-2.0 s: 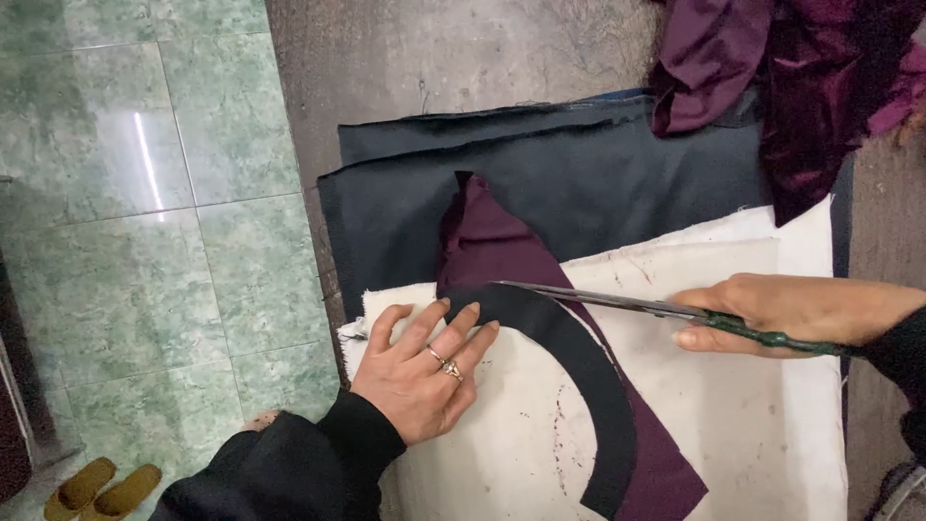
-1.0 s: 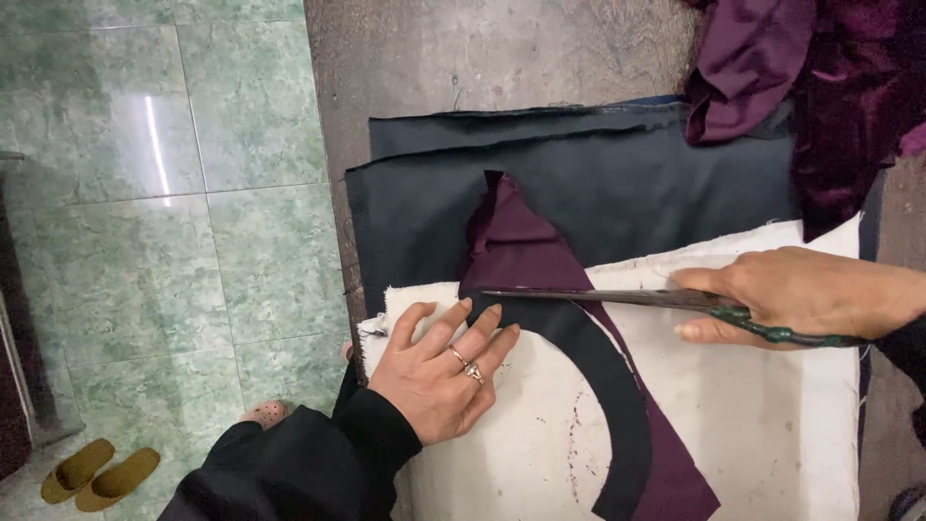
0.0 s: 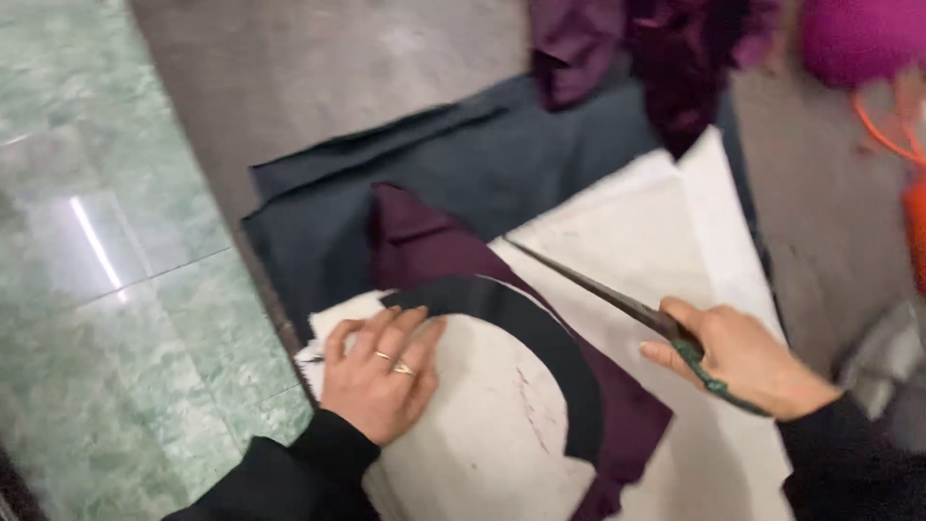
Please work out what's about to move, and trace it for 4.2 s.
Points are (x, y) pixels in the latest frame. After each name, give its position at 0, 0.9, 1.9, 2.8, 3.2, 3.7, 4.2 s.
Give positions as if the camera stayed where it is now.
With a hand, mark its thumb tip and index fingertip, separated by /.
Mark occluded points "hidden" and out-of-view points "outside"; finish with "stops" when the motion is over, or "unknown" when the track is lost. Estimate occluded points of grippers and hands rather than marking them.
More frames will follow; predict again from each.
large green-handled scissors: (651, 318) hidden (645, 317) (635, 327) (624, 340) (630, 330) (660, 323)
black curved fabric strip: (535, 327) (522, 332) (522, 332) (548, 361) (551, 123) outside outside
small purple fabric scrap: (434, 246) (445, 229) outside outside stops
large purple fabric with black arc: (637, 55) (637, 55) (637, 55) (637, 55) (637, 55) (637, 55) (634, 22)
left hand: (430, 349)/(443, 321) (423, 246)/(414, 243) outside (498, 319)/(516, 288) (518, 261)/(505, 260) outside outside

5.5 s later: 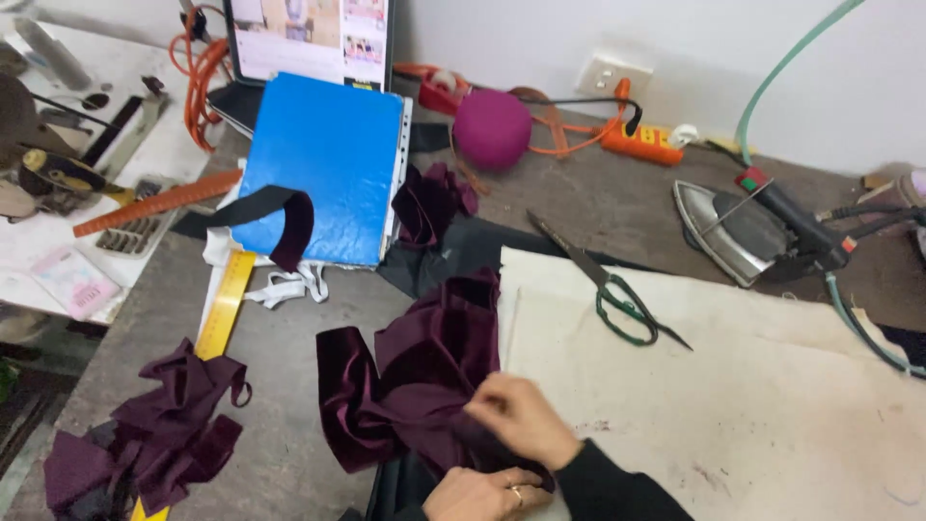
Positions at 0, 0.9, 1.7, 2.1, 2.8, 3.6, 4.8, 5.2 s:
large green-handled scissors: (600, 278) (600, 278) (600, 278) (600, 278) (600, 278) (831, 343) (855, 416) (850, 517)
large purple fabric with black arc: (427, 384) (487, 395) (533, 381) (641, 394) (598, 445) (607, 447) (691, 453) (695, 455)
left hand: (529, 509)/(548, 495) (460, 475)/(460, 466) (501, 458)/(496, 416) (522, 459)/(564, 429) (555, 375)/(545, 350) (613, 370)/(602, 349) outside (675, 496)/(690, 482)
right hand: (473, 404)/(484, 409) (699, 454)/(705, 459) (704, 441)/(688, 422) (899, 441)/(889, 416) (701, 352)/(701, 335) (818, 397)/(827, 353) (834, 434)/(851, 436) outside

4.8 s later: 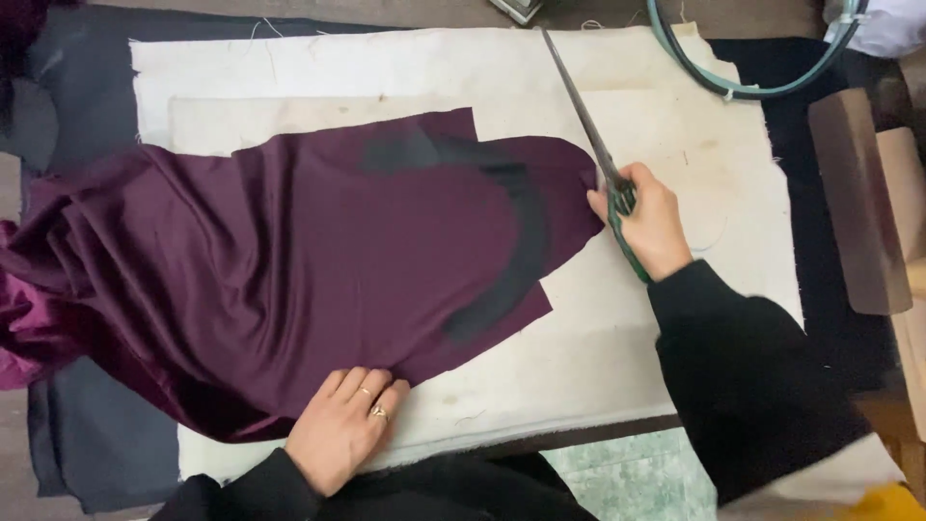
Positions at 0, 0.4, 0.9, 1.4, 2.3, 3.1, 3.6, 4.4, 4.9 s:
large green-handled scissors: (606, 166) (579, 285) (551, 365) (543, 471) (523, 458) (521, 455) (519, 452) (511, 445) (513, 440)
large purple fabric with black arc: (304, 268) (296, 269) (296, 269) (296, 269) (296, 269) (296, 269) (296, 269) (296, 269) (269, 287)
left hand: (392, 413)/(404, 385) (373, 313)/(393, 294) (392, 191)/(427, 167) (399, 407)/(438, 383) (384, 383)/(423, 374) (397, 415)/(425, 396) (396, 413)/(422, 398) (398, 416)/(421, 397) (397, 384)/(398, 382)
right hand: (590, 195)/(611, 193) (566, 306)/(580, 306) (537, 389)/(550, 397) (547, 517)/(553, 516) (532, 499)/(520, 487) (517, 485)/(523, 505) (514, 484)/(525, 508) (502, 470)/(498, 469) (505, 456)/(478, 463)

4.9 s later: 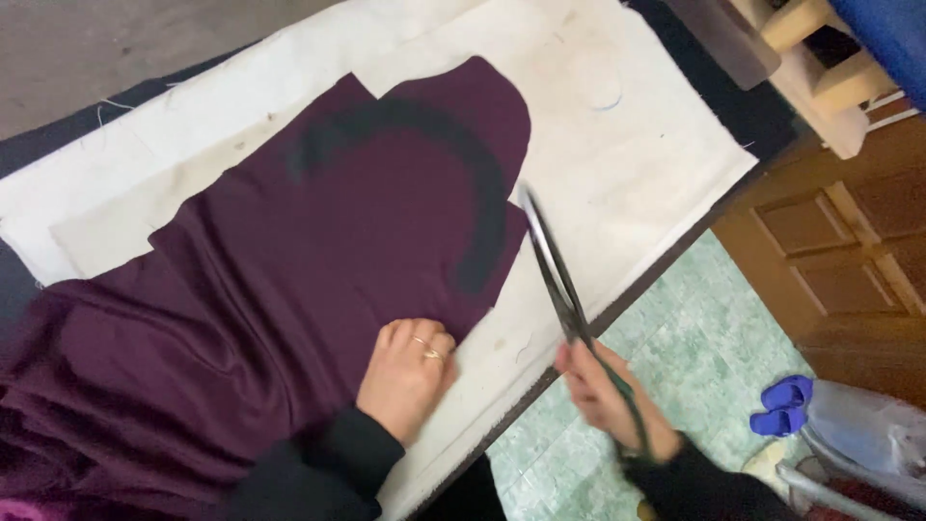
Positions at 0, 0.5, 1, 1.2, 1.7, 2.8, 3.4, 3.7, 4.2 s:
large green-handled scissors: (574, 326) (461, 392) (411, 430) (403, 426) (379, 425) (388, 384) (394, 380) stops
large purple fabric with black arc: (282, 304) (280, 304) (290, 247) (270, 231) (263, 229) (294, 192) (296, 194) stops
left hand: (447, 350)/(446, 347) (380, 307)/(370, 305) (366, 300)/(362, 297) (364, 292)/(360, 288) (362, 292)/(360, 287) (368, 286)/(390, 261) stops
right hand: (576, 343)/(557, 369) (466, 379)/(432, 421) (403, 448)/(370, 470) (402, 435)/(353, 467) (369, 428)/(322, 441) (381, 385)/(334, 415) (393, 381)/(342, 411) (390, 380)/(344, 417) (391, 379)/(353, 420)

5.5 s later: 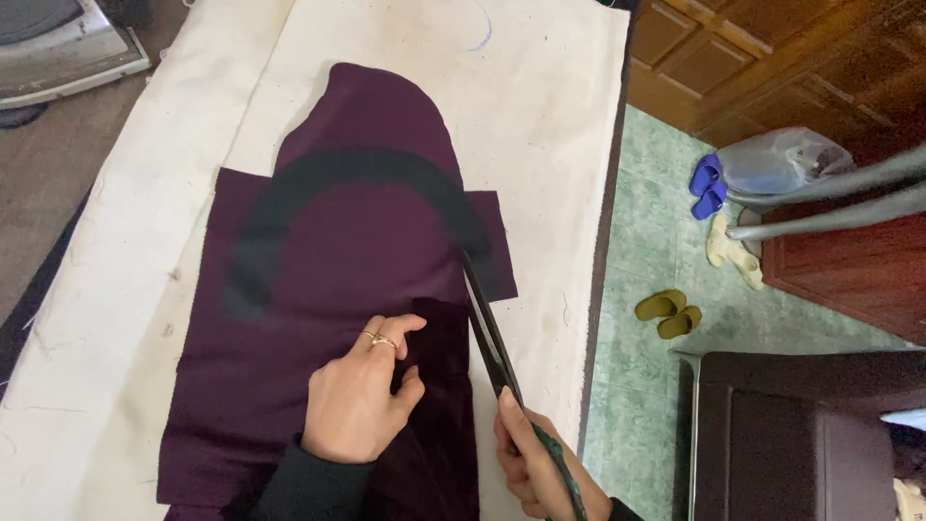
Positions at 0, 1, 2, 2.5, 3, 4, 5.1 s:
large green-handled scissors: (506, 385) (504, 372) (507, 344) (507, 339) (513, 328) (520, 300) (528, 279)
large purple fabric with black arc: (311, 355) (306, 357) (301, 359) (300, 358) (301, 356) (303, 352) (282, 358)
left hand: (407, 372)/(415, 329) (405, 377)/(413, 331) (404, 382)/(410, 335) (403, 382)/(411, 335) (404, 380)/(412, 334) (406, 375)/(416, 329) (401, 347)/(398, 318)
right hand: (501, 383)/(511, 445) (503, 371)/(516, 434) (510, 342)/(509, 402) (504, 338)/(526, 394) (512, 325)/(536, 378) (513, 306)/(554, 350) (520, 289)/(563, 321)

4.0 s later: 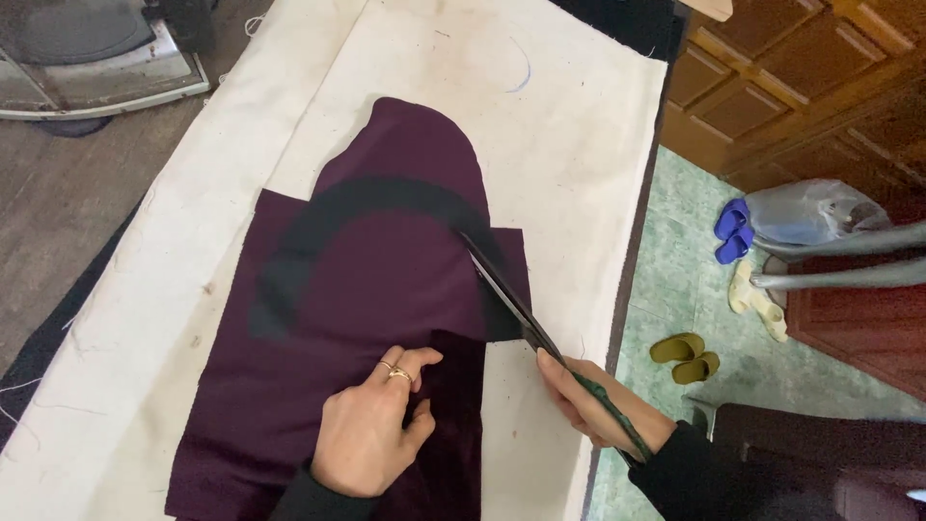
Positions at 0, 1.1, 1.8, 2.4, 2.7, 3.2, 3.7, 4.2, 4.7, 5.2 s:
large green-handled scissors: (541, 343) (551, 323) (540, 291) (557, 285) (557, 281) (558, 269) (545, 253) (548, 243) (536, 232) (534, 229)
large purple fabric with black arc: (321, 373) (303, 380) (283, 412) (293, 407) (290, 413) (285, 418) (286, 415) (284, 417) (279, 420) (280, 424)
left hand: (419, 406)/(434, 360) (419, 380)/(419, 350) (392, 344)/(389, 310) (396, 343)/(394, 310) (394, 347)/(392, 317) (392, 349)/(388, 321) stops
right hand: (534, 349)/(572, 398) (542, 332)/(584, 369) (547, 305)/(574, 335) (560, 298)/(524, 293) (564, 294)/(572, 311) (561, 277)/(607, 299) (551, 265)/(522, 282) (553, 257)/(568, 269) (541, 246)/(578, 245) (542, 245)/(580, 237)

